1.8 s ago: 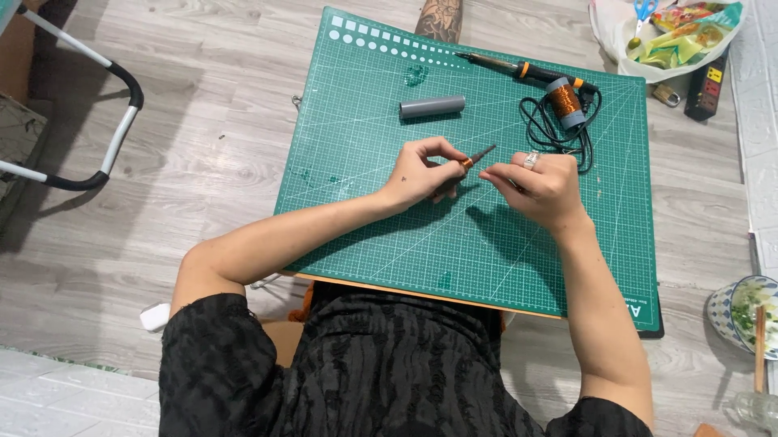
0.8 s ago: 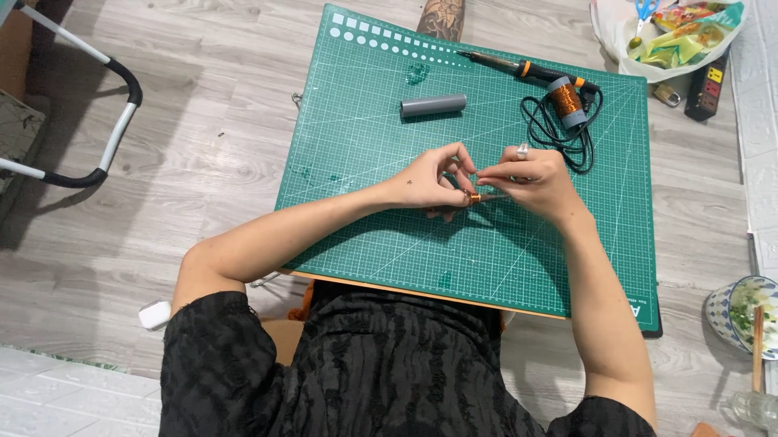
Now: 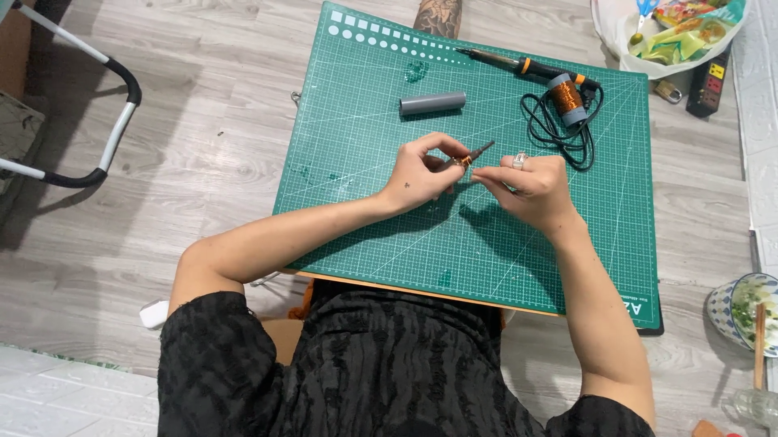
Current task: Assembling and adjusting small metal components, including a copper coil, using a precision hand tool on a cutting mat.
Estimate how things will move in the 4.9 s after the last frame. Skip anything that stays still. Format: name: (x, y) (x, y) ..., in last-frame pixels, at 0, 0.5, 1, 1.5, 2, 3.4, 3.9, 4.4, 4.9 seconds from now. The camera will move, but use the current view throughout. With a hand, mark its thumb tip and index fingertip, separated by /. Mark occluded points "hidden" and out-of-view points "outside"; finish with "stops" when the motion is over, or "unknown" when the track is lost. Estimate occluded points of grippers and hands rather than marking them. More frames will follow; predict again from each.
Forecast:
small dark precision screwdriver: (470, 158) (473, 164) (479, 198) (457, 139) (457, 137) (478, 197) (480, 203) (480, 184) (464, 145)
small copper wire coil: (466, 160) (470, 166) (475, 199) (454, 143) (454, 140) (472, 197) (475, 203) (476, 185) (461, 148)
left hand: (456, 165)/(468, 154) (459, 169)/(462, 158) (467, 200)/(478, 188) (449, 147)/(453, 141) (446, 143)/(451, 138) (459, 196)/(468, 189) (462, 200)/(481, 174) (466, 184)/(471, 182) (454, 152)/(458, 145)
right hand: (479, 168)/(482, 177) (486, 166)/(481, 171) (493, 166)/(495, 166) (496, 156)/(482, 162) (479, 181)/(470, 170) (485, 164)/(489, 171) (496, 157)/(494, 158) (501, 161)/(499, 161) (488, 164)/(477, 164)

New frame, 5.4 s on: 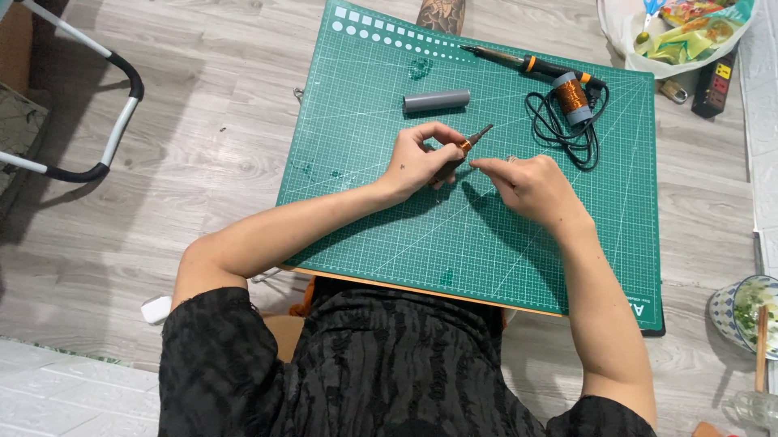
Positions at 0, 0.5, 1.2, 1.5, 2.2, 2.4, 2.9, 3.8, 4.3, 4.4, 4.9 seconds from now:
small dark precision screwdriver: (469, 143) (483, 172) (486, 199) (488, 198) (478, 153) (469, 141) (482, 169) (476, 156) (482, 171) (481, 176) (483, 194)
small copper wire coil: (466, 147) (479, 174) (481, 199) (484, 197) (473, 156) (465, 144) (478, 170) (472, 157) (478, 172) (477, 178) (478, 192)
left hand: (458, 150)/(462, 142) (465, 176)/(479, 167) (469, 199)/(482, 174) (472, 200)/(481, 190) (466, 158)/(476, 151) (459, 147)/(467, 137) (471, 175)/(476, 160) (469, 164)/(472, 155) (472, 178)/(477, 166) (470, 182)/(476, 170) (470, 200)/(478, 171)
right hand: (492, 163)/(476, 166) (496, 164)/(482, 167) (490, 166)/(496, 172) (492, 162)/(494, 167) (499, 156)/(496, 165) (496, 155)/(486, 164) (493, 168)/(481, 161) (490, 157)/(494, 162) (493, 164)/(482, 165) (489, 164)/(486, 162) (489, 161)/(491, 167)

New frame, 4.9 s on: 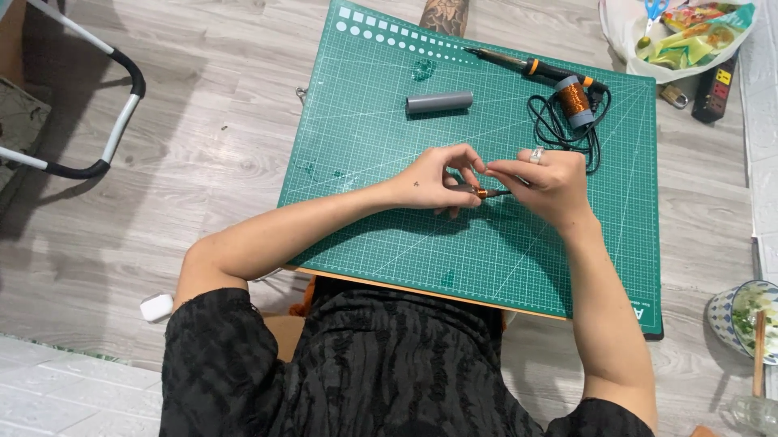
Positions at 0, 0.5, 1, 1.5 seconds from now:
small dark precision screwdriver: (486, 194) (478, 159) (479, 154) (485, 186)
small copper wire coil: (481, 193) (473, 161) (475, 157) (480, 187)
left hand: (473, 200)/(482, 171) (467, 165)/(475, 156) (467, 163)/(474, 150) (471, 202)/(480, 184)

